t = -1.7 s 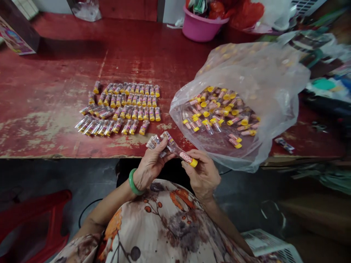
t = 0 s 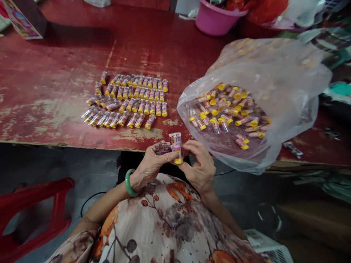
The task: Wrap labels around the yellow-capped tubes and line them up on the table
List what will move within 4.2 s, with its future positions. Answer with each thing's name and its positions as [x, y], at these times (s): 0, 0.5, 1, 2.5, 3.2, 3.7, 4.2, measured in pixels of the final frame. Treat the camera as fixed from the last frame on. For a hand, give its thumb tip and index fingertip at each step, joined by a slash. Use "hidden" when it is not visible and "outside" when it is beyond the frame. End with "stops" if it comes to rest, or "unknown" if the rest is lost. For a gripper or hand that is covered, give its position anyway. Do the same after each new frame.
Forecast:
yellow-capped tube: [177, 149] [177, 146] [177, 146] [159, 122] stops
bunch of printed label sleeves: [162, 148] [163, 148] [163, 149] [152, 141] [147, 142] [142, 141] [144, 143]
yellow-capped tube: hidden hidden hidden hidden [174, 156] [167, 155] [162, 154]
left hand: [178, 153]/[176, 146] [180, 152]/[179, 149] [180, 155]/[178, 148] [161, 143]/[160, 141] [156, 139]/[156, 138] [151, 137]/[150, 137] [155, 140]/[154, 140]
right hand: [180, 156]/[182, 148] [184, 158]/[182, 150] [184, 157]/[181, 151] [194, 124]/[193, 117] [175, 155]/[178, 149] [166, 162]/[172, 159] [160, 156]/[162, 154]

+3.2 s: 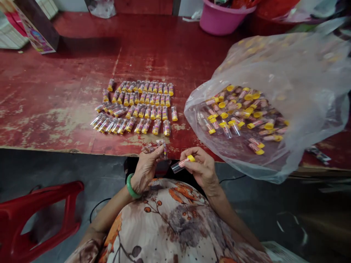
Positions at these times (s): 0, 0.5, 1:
yellow-capped tube: [183, 164] [175, 163] [170, 161]
right hand: [184, 163]/[187, 156] [175, 169]/[181, 166] [168, 163]/[170, 161]

